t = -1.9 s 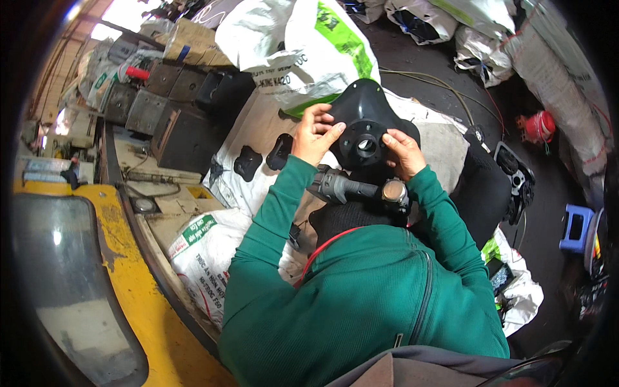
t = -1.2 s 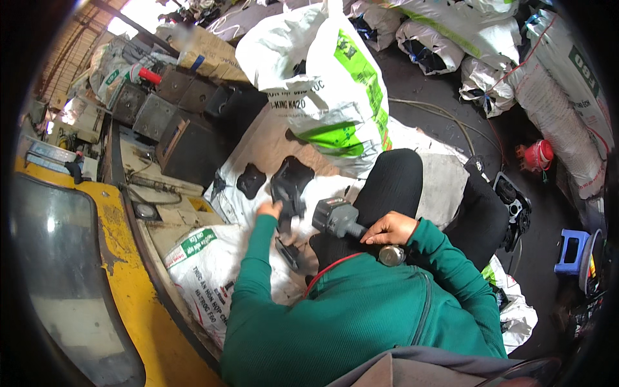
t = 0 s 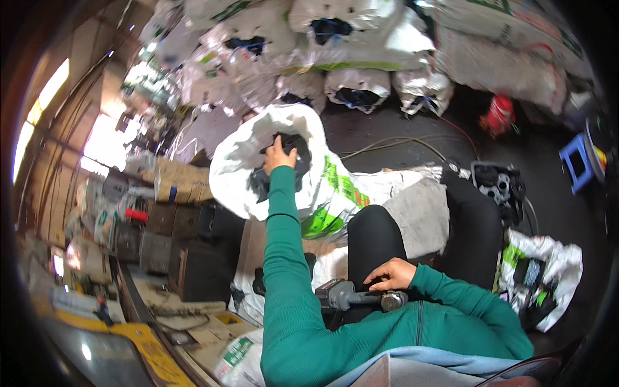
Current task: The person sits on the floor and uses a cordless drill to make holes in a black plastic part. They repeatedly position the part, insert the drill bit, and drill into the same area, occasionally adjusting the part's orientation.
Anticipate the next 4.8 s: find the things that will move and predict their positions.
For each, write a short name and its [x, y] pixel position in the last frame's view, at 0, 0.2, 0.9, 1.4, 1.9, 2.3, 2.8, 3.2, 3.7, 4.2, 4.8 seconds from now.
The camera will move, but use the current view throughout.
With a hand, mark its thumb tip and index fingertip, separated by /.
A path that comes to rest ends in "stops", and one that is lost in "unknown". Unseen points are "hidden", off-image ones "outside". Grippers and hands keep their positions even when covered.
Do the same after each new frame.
cordless drill: [356, 297] [348, 298] [354, 298] [378, 289] [377, 289] [358, 255] [348, 257] [354, 253] [362, 247] [383, 249] [377, 244]
black square plastic horn: [290, 152] [280, 145] [405, 190] [412, 216] stops
black round plastic flange: hidden hidden hidden [505, 219] [501, 216] [512, 187] [412, 210] [412, 214] [419, 212] stops
left hand: [297, 154]/[282, 140] [296, 150]/[282, 139] [397, 186]/[392, 180] [396, 233]/[401, 223] [364, 298]/[382, 274] [365, 272]/[361, 254] [360, 273]/[348, 257] [361, 271]/[350, 248] [372, 269]/[360, 241] [389, 265]/[389, 236] [384, 266]/[379, 246]
right hand: [373, 292]/[368, 284] [366, 292]/[361, 285] [373, 285]/[369, 281] [498, 226]/[504, 223] [490, 223]/[498, 219] [517, 201]/[512, 200] [422, 209]/[424, 214] [422, 214]/[427, 214] [428, 215]/[421, 206] [428, 219]/[420, 210] [425, 219]/[416, 224]

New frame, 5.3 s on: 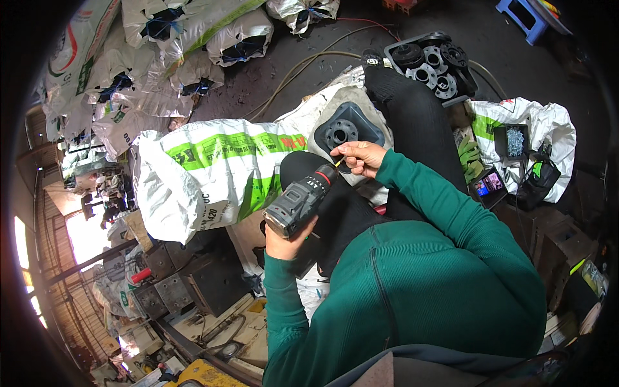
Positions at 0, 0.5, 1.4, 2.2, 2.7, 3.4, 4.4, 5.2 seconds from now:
cordless drill: [300, 201] [306, 205] [291, 153] [288, 150] [294, 146] [300, 151] [313, 185] [299, 180]
small silver screws: [344, 156] [345, 158] hidden hidden hidden hidden [358, 147] [355, 155]
left hand: [316, 222]/[299, 203] [315, 217]/[304, 192] [300, 170]/[292, 157] [296, 166]/[289, 153] [300, 162]/[294, 145] [307, 165]/[301, 150] [329, 202]/[322, 183] [315, 201]/[306, 180]
right hand: [342, 148]/[333, 154] [340, 150]/[330, 154] [343, 132]/[348, 136] [339, 132]/[344, 136] [344, 138]/[353, 138] [347, 140]/[356, 141] [359, 136]/[350, 124] [351, 140]/[342, 142]

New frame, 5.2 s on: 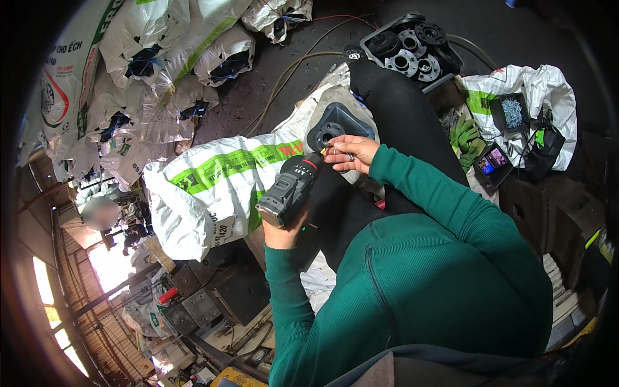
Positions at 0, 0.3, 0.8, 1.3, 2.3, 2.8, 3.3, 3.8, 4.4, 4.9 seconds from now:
cordless drill: [290, 190] [295, 195] [307, 203] [302, 208] [293, 154] [288, 158] [286, 158] [284, 158] [284, 160] [300, 145]
small silver screws: [344, 156] [339, 152] [336, 158] [337, 169] hidden hidden hidden hidden hidden hidden
left hand: [308, 207]/[296, 189] [312, 209]/[301, 194] [313, 212]/[303, 190] [313, 221]/[302, 201] [302, 168]/[292, 154] [298, 171]/[288, 158] [296, 169]/[287, 157] [295, 168]/[285, 158] [294, 171]/[287, 155] [299, 160]/[294, 142]
right hand: [337, 142]/[330, 144] [339, 141]/[332, 143] [338, 146]/[334, 151] [337, 159]/[337, 162] [342, 122]/[346, 128] [331, 125]/[334, 127] [331, 123]/[336, 128] [335, 122]/[346, 131] [334, 122]/[335, 126] [334, 122]/[338, 129]

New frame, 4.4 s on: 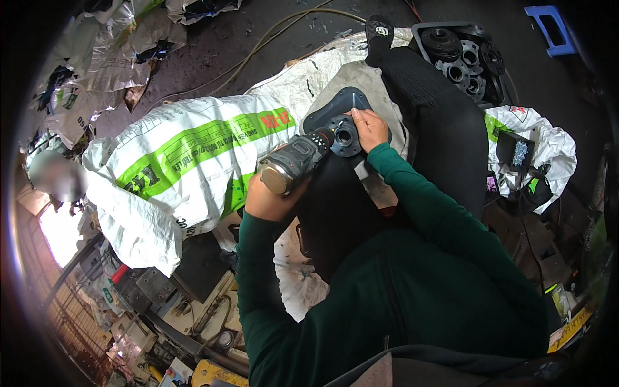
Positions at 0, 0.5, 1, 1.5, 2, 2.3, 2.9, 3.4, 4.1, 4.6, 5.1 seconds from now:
cordless drill: [293, 162] [316, 142] [314, 143] [322, 137] [322, 217] [327, 227] [343, 233] [323, 182] [326, 159] [324, 157] [329, 217]
black square plastic horn: [344, 122] [349, 119] [352, 117] [351, 119] [359, 128] [359, 128] [359, 128] [350, 124] [346, 122] [348, 122] [353, 124]
small silver screws: hidden hidden hidden hidden [378, 156] [371, 164] [363, 166] hidden hidden hidden [357, 160]
left hand: [306, 179]/[298, 155] [313, 163]/[308, 135] [308, 163]/[309, 130] [320, 165]/[310, 143] [338, 237]/[326, 213] [343, 244]/[335, 224] [339, 240]/[337, 212] [333, 200]/[323, 177] [320, 187]/[317, 168] [326, 177]/[321, 157] [339, 233]/[330, 206]
right hand: [354, 111]/[350, 113] [353, 111]/[352, 118] [353, 113]/[355, 123] [349, 111]/[355, 120] [383, 145]/[373, 129] [377, 154]/[368, 137] [369, 154]/[361, 142] [360, 141]/[356, 140] [337, 147]/[338, 150] [340, 147]/[343, 149] [365, 150]/[356, 142]

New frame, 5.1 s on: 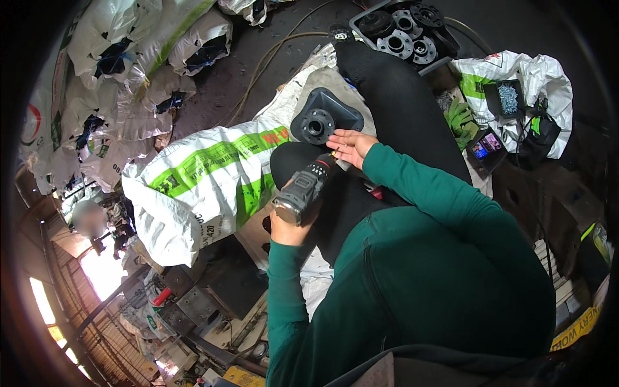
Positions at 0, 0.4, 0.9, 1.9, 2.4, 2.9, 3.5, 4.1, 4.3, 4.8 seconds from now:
cordless drill: [304, 190] [302, 198] [310, 198] [292, 168] [292, 168] [292, 164] [320, 219] [310, 247] [316, 255] [314, 253]
black square plastic horn: [325, 117] [325, 117] [325, 117] [325, 119] [326, 119] [324, 119] [327, 112] [237, 238] [293, 255] hidden
black round plastic flange: [316, 126] [316, 126] [316, 126] [317, 133] [318, 133] [317, 128] [323, 107] [252, 224] [303, 250] hidden
left hand: [316, 203]/[302, 180] [315, 212]/[299, 189] [311, 208]/[300, 184] [299, 186]/[287, 162] [301, 183]/[289, 166] [308, 181]/[295, 168] [324, 234]/[310, 207] [256, 254]/[254, 253] [295, 258]/[291, 258] [170, 222]/[163, 223]
right hand: [341, 136]/[334, 133] [332, 141]/[322, 137] [333, 141]/[325, 140] [327, 130]/[330, 126] [327, 131]/[332, 127] [326, 126]/[329, 120] [336, 106]/[339, 98] [286, 229]/[269, 209] [339, 251]/[316, 247] [330, 251]/[316, 241]

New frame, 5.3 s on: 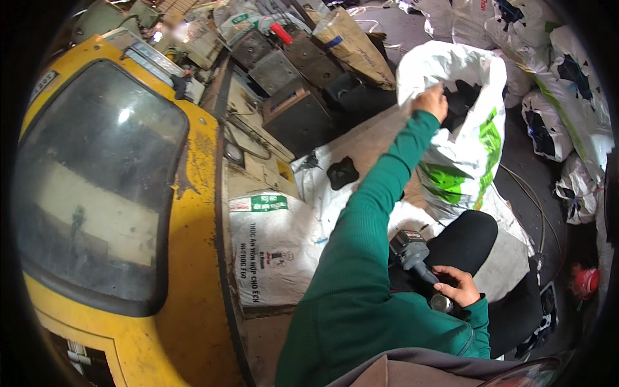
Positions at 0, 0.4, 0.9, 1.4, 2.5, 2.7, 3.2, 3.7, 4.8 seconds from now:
cordless drill: [420, 266] [429, 284] [426, 266] [434, 284] [443, 281] [440, 281] [436, 286] [439, 279] [430, 256]
black square plastic horn: hidden [439, 108] [458, 86] [507, 263] [499, 270] stops
black round plastic flange: hidden hidden hidden hidden [529, 346] [539, 355] [494, 263] [504, 264] [504, 264]
left hand: [444, 99]/[440, 89] [437, 125]/[430, 115] [449, 95]/[452, 75] [497, 267]/[511, 283] [427, 281]/[456, 273] [427, 279]/[455, 273] [426, 283]/[453, 276] [426, 278]/[450, 270] [423, 257]/[437, 247]
right hand: [437, 289]/[438, 270] [433, 289]/[435, 272] [430, 292]/[431, 272] [424, 294]/[433, 271] [523, 353]/[523, 356] [534, 362]/[535, 364] [506, 262]/[506, 263] [521, 268]/[529, 266] [469, 386]/outside

